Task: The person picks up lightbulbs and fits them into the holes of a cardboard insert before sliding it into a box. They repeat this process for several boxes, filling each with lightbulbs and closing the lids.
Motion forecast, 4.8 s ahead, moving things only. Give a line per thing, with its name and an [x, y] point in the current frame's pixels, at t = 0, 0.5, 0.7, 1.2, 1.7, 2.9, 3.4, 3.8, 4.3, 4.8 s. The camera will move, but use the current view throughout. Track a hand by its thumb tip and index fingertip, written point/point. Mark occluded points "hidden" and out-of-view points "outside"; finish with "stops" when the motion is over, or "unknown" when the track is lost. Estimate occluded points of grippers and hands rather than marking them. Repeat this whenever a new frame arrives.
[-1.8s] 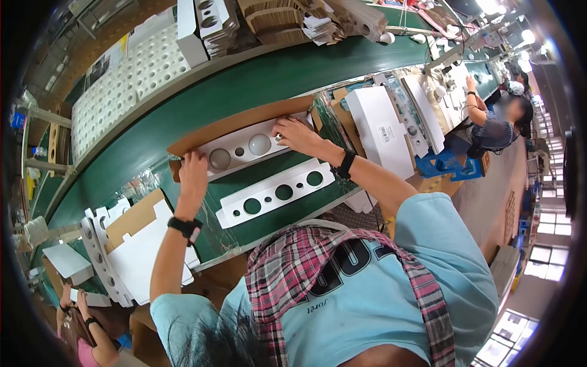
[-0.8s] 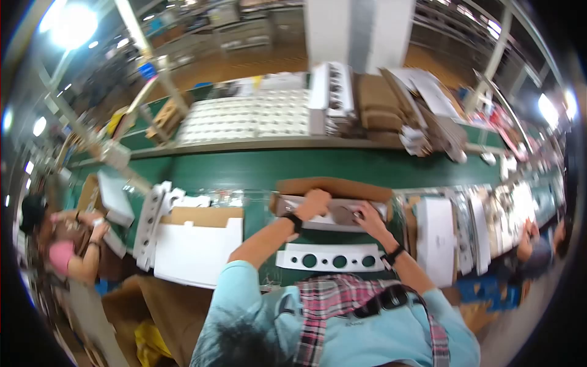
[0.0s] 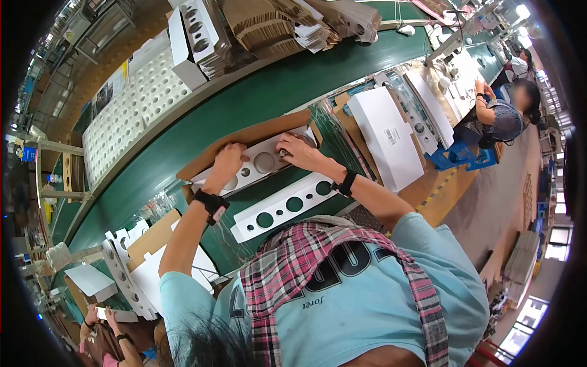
white cardboard box with brown-lined lid: [252, 160] [252, 160] [252, 160] [251, 159] [187, 128] [160, 148] stops
white cardboard insert with bulbs: [254, 167] [254, 165] [252, 165] [252, 163] [188, 129] [161, 151] stops
white cardboard box with brown-lined lid: [385, 138] [385, 138] [385, 138] [385, 138] [385, 138] [344, 119] [266, 155] [265, 150] [263, 154] [266, 157]
cardboard insert with round holes: hidden hidden hidden hidden hidden [333, 124] [262, 163] stops
left hand: [246, 157]/[242, 149] [248, 175]/[247, 164] [242, 177]/[239, 167] [209, 200]/[211, 193] [152, 174]/[150, 166] [256, 167]/[238, 146] [208, 178]/[198, 173] [245, 167]/[242, 155] [247, 167]/[245, 158] [251, 168]/[250, 160]
right hand: [284, 158]/[280, 151] [285, 160]/[275, 148] [286, 157]/[279, 147] [319, 148]/[317, 149] [243, 109]/[241, 110] [374, 143]/[371, 137] [293, 151]/[293, 150] [290, 152]/[282, 141] [293, 149]/[282, 146] [282, 159]/[284, 155]

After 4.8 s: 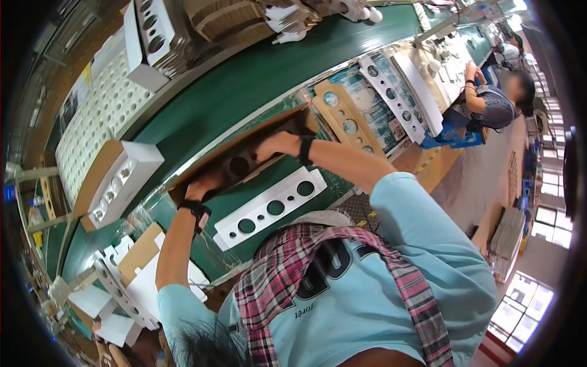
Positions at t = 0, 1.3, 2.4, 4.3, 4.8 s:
white cardboard box with brown-lined lid: [240, 158] [248, 160] [240, 166] hidden [243, 172]
white lightbulb: hidden [311, 57] [227, 175] hidden hidden
white lightbulb: [363, 14] hidden hidden hidden [319, 69]
left hand: [226, 173]/[224, 163] [231, 192]/[227, 182] [211, 210]/[214, 197] unknown
right hand: [258, 162]/[259, 155] [313, 64]/[318, 48] [224, 185]/[236, 168] unknown

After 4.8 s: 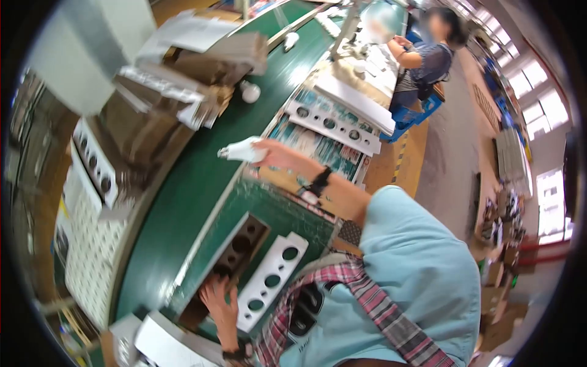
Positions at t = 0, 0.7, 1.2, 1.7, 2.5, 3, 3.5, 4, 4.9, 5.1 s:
white cardboard box with brown-lined lid: [223, 271] [214, 290] [221, 276] [224, 272] [223, 271] [221, 272] [213, 293] [220, 273] [219, 271] [219, 277]
white lightbulb: [244, 150] [253, 299] [227, 263] stops
white lightbulb: [249, 91] [249, 91] [249, 91] [249, 91] [230, 125] [266, 186] [267, 291] [252, 237] [250, 227] [249, 225]
left hand: [234, 290]/[225, 279] [246, 307]/[231, 295] [229, 293]/[227, 285] [228, 292]/[228, 283] [241, 287]/[231, 267] [240, 283]/[235, 271] [245, 301]/[241, 284] [230, 297]/[222, 285] [223, 295]/[225, 286] [229, 307]/[225, 299]
right hand: [254, 146]/[247, 149] [279, 304]/[243, 288] [232, 273]/[236, 252] [235, 271]/[227, 256] [220, 130]/[233, 121] [274, 202]/[266, 176] [282, 313]/[255, 305] [251, 258]/[249, 234] [252, 240]/[249, 231] [252, 244]/[245, 229]

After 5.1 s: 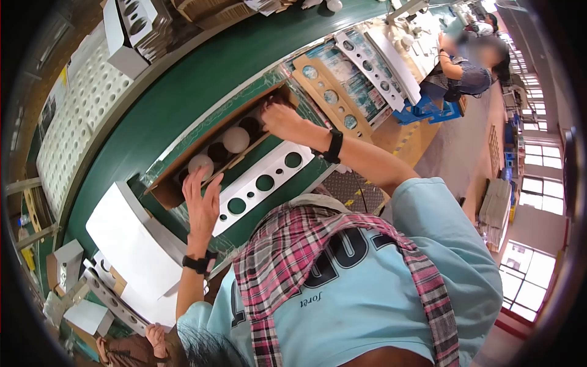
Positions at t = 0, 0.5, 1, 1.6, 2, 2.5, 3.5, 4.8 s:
white lightbulb: outside outside outside [293, 11] [274, 26] [308, 113] [210, 170] [217, 153]
white lightbulb: [334, 5] [334, 5] [334, 5] [334, 5] [334, 5] [334, 5] [334, 5] [282, 24]
white cardboard insert with round holes: [260, 185] [260, 185] [260, 185] [260, 185] [260, 185] [260, 185] [260, 185] [276, 170]
left hand: [218, 188]/[220, 174] [215, 177]/[217, 162] [211, 184]/[215, 171] [216, 183]/[216, 170] [216, 179]/[215, 166] [314, 152]/[276, 105] [199, 189]/[203, 178] [254, 221]/[248, 195]
right hand: [267, 129]/[266, 111] [277, 113]/[277, 101] [311, 21]/[311, 12] [292, 20]/[300, 5] [277, 26]/[279, 33] [327, 116]/[290, 123] [230, 158]/[222, 149] [276, 29]/[284, 24]

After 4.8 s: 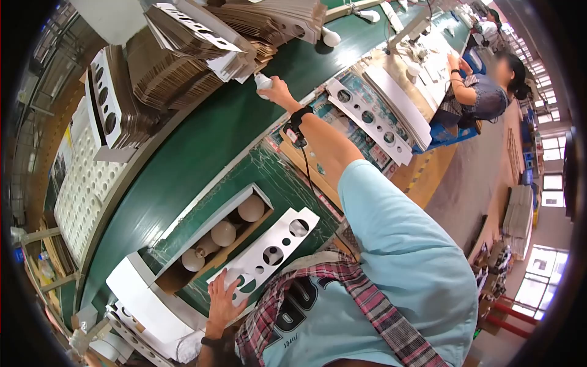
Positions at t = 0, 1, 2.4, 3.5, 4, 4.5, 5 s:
white lightbulb: [263, 84] [301, 275] [229, 185] [269, 278] [268, 270] [255, 277] [172, 298]
white lightbulb: [330, 38] [330, 38] [300, 61] [319, 209] [319, 229] [318, 232] [227, 248]
white cardboard insert with round holes: [266, 254] [259, 220] [163, 93] [290, 230] [285, 237] [287, 241] [203, 249]
left hand: [246, 301]/[239, 281] [264, 310]/[271, 281] [169, 207]/[175, 214] [271, 273]/[264, 271] [263, 275]/[256, 274] [256, 277]/[248, 275] [175, 287]/[170, 287]
right hand: [258, 91]/[268, 81] [335, 268]/[300, 279] [299, 68]/[295, 60] [303, 212]/[324, 194] [323, 231]/[329, 221] [319, 229]/[317, 221] [231, 245]/[227, 238]

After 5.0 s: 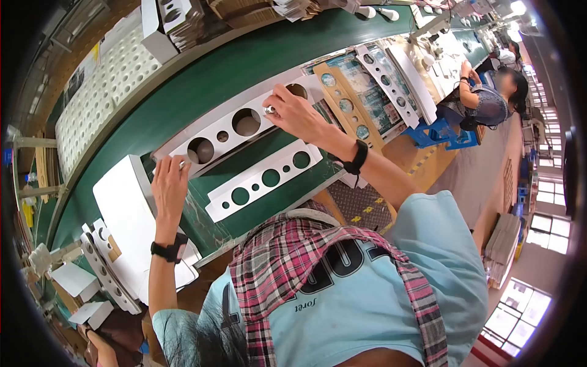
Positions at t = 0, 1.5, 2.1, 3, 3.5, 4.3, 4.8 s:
white cardboard box with brown-lined lid: [234, 133] [234, 133] [234, 133] [234, 133] [232, 132] [168, 96] [162, 103]
white lightbulb: [204, 151] [204, 151] hidden hidden hidden [147, 109] [138, 114]
white lightbulb: [247, 125] [247, 125] [247, 125] [247, 125] [244, 127] [178, 84] [167, 91]
white lightbulb: hidden hidden hidden hidden [282, 109] [212, 62] [200, 69]
white lightbulb: [224, 142] [224, 142] [224, 142] [224, 142] [224, 140] [162, 97] [153, 102]
white lightbulb: [271, 110] [264, 119] [265, 118] [263, 119] [266, 115] [195, 71] [184, 78]
white cardboard insert with round holes: [231, 130] [237, 137] [231, 140] [229, 141] [235, 136] [166, 99] [162, 105]
left hand: [186, 165]/[182, 162] [196, 156]/[197, 142] [224, 125]/[220, 112] [216, 139]/[217, 122] [225, 152]/[219, 134] [144, 129]/[142, 123] [140, 136]/[138, 133]
right hand: [269, 117]/[269, 108] [267, 124]/[262, 119] [266, 124]/[262, 118] [263, 125]/[257, 115] [293, 114]/[290, 104] [245, 54]/[239, 52] [376, 85]/[371, 84]

